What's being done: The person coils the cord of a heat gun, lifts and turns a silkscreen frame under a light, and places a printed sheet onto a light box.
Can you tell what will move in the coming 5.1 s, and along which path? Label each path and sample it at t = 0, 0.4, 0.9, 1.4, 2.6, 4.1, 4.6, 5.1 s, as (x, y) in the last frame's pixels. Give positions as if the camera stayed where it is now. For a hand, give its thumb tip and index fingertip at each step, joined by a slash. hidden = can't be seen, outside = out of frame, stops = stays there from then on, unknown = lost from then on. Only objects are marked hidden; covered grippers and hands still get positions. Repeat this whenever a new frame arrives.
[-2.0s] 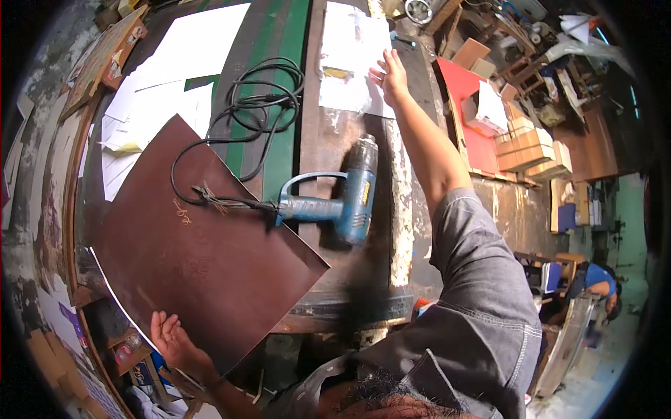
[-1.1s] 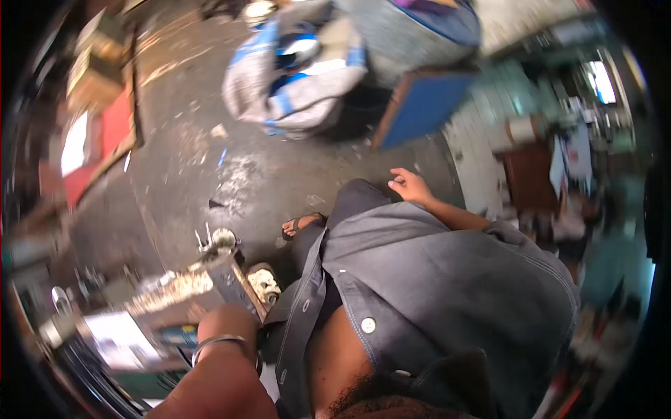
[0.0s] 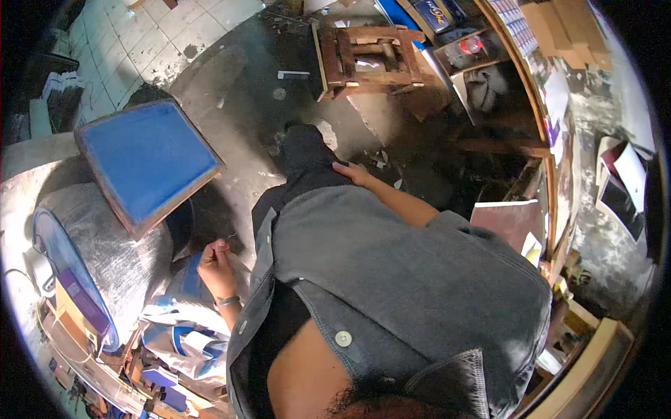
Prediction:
blue silkscreen with wooden frame: (149, 162) (149, 162) (149, 162) (149, 162) (149, 162) (142, 159) (144, 156) (150, 135)
wooden stool with black seat: (369, 61) (369, 61) (362, 58) (347, 57) (381, 62) (301, 84) (355, 48) (322, 92)
left hand: (220, 241)/(224, 247) (236, 167)/(235, 170) (232, 167)/(228, 167) (232, 205)/(230, 209) (188, 167)/(182, 172) (134, 238)/(144, 240) (145, 230)/(153, 236) (162, 186)/(169, 194)
right hand: (335, 161)/(331, 168) (318, 86)/(331, 80) (313, 60)/(338, 50) (316, 58)/(334, 42) (426, 64)/(416, 69) (273, 43)/(281, 34) (336, 37)/(342, 34) (308, 24)/(304, 16)

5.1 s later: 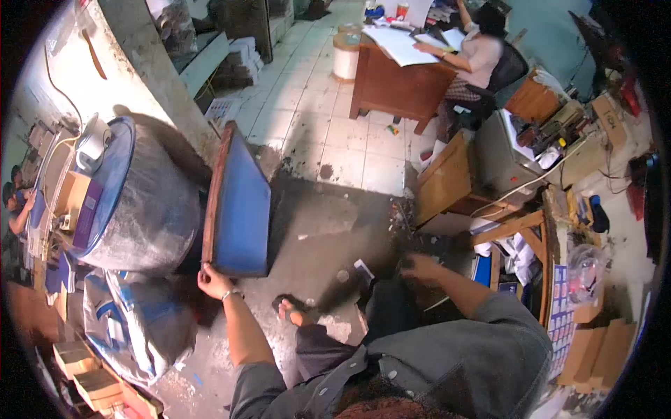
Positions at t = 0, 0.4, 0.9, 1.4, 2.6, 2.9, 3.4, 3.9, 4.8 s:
blue silkscreen with wooden frame: (240, 207) (239, 209) (240, 229) (235, 246) (153, 208) (116, 188) (53, 281) hidden hidden
left hand: (205, 263)/(204, 271) (209, 270)/(208, 274) (212, 321)/(209, 322) (183, 322)/(189, 318) unknown
right hand: (401, 275)/(407, 261) (307, 205)/(314, 190) (240, 139)/(240, 136) (251, 164)/(245, 162) unknown

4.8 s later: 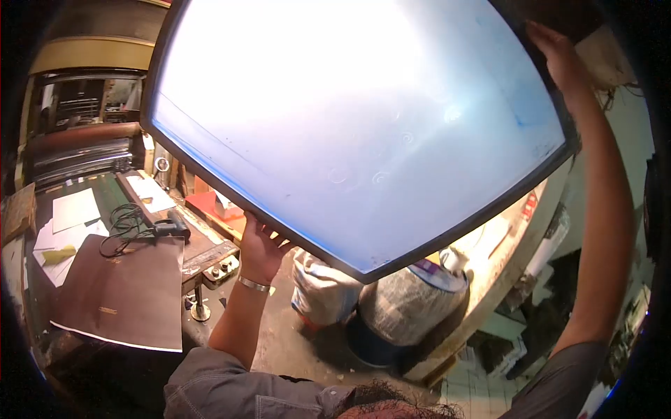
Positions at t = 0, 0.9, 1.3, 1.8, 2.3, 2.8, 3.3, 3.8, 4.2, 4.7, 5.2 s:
blue silkscreen with wooden frame: (351, 110) (311, 54) (298, 36) (305, 23) (299, 16) (312, 21) (309, 26) (307, 24) (310, 20) (329, 9) outside
left hand: (248, 212)/(274, 208) (167, 151)/(197, 148) (142, 130)/(171, 126) (128, 108)/(160, 107) (127, 97)/(159, 95) (137, 88)/(165, 89) (136, 93)/(165, 95) (133, 84)/(161, 87) (129, 72)/(156, 74) (135, 34)/(162, 45) (140, 6)/(164, 14)
right hand: (530, 29)/(527, 22) (528, 25)/(517, 24) (522, 24)/(510, 22) (525, 27)/(512, 24) (529, 35)/(516, 29) (528, 49)/(516, 44) (520, 48)/(507, 44) (516, 51)/(507, 46) (518, 50)/(509, 47) (526, 54)/(518, 53) (536, 50)/(527, 49)

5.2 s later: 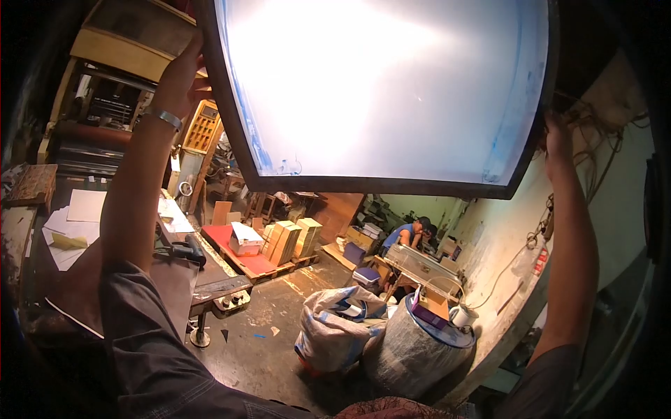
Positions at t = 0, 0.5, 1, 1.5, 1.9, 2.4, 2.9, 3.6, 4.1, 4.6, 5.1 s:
blue silkscreen with wooden frame: (383, 61) (382, 58) (385, 56) (357, 61) (336, 55) (331, 56) (331, 71) (325, 90) (322, 100) (328, 106) (353, 111)
left hand: (203, 31)/(222, 46) (204, 12)/(218, 25) (211, 2)/(225, 15) (172, 21)/(186, 33) (146, 30)/(163, 43) (137, 52)/(157, 64) (139, 81)/(159, 97) (146, 120)/(167, 129) (153, 146)/(176, 151) (164, 151)/(184, 152) (185, 136)/(200, 136)
right hand: (546, 106)/(539, 105) (545, 107)/(539, 103) (545, 111)/(539, 109) (522, 100)/(515, 96) (509, 86)/(500, 83) (504, 102)/(494, 97) (490, 135)/(485, 126) (479, 162)/(476, 148) (474, 179)/(469, 171) (481, 188)/(479, 174) (494, 198)/(486, 193)

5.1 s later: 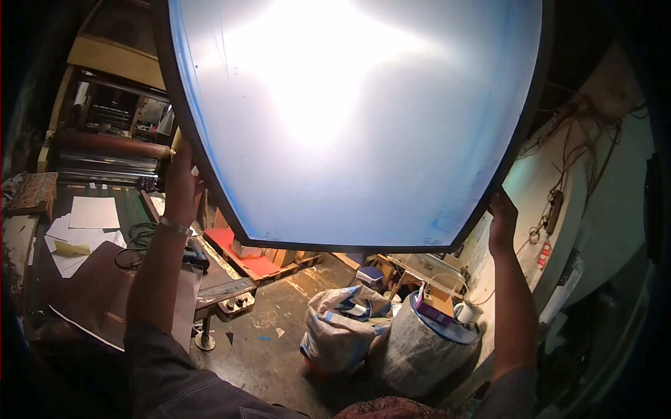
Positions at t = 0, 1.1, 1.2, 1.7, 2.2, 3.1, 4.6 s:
blue silkscreen with wooden frame: (351, 110) (407, 111) (408, 109) (413, 105) (416, 105) (382, 108) (453, 362)
left hand: (184, 140)/(199, 140) (243, 72)/(257, 85) (242, 66)/(258, 82) (247, 51)/(263, 64) (243, 43)/(259, 57) (211, 69)/(228, 78) (478, 257)/(460, 261)
right hand: (496, 194)/(487, 189) (541, 182)/(536, 173) (542, 178)/(537, 171) (550, 170)/(545, 162) (547, 174)/(544, 169) (516, 166)/(510, 161) outside

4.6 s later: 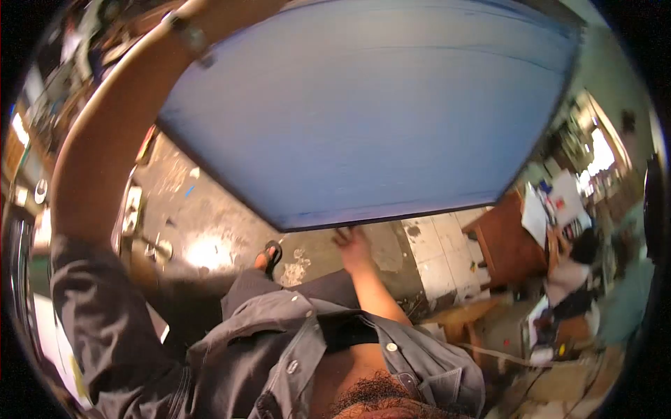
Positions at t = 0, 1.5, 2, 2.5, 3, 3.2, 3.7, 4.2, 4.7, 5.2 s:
blue silkscreen with wooden frame: (372, 115) (319, 167) (284, 166) (278, 181) (277, 189) (258, 180) (249, 182) (265, 191) (299, 204) (297, 209)
left hand: outside (314, 99)/(306, 80) (326, 131)/(333, 117) (327, 168)/(327, 161) (237, 157)/(231, 149) (205, 161)/(202, 152) (213, 186)/(207, 172) (222, 196)/(217, 182) (254, 200)/(259, 182) (254, 207)/(258, 192)
right hand: (355, 226)/(350, 218) (514, 201)/(513, 182) (266, 114)/(276, 88) (266, 154)/(280, 147) (301, 154)/(298, 146) (297, 169)/(294, 157) (266, 176)/(267, 167) (303, 184)/(301, 176) (363, 214)/(361, 205) (363, 213)/(360, 204)

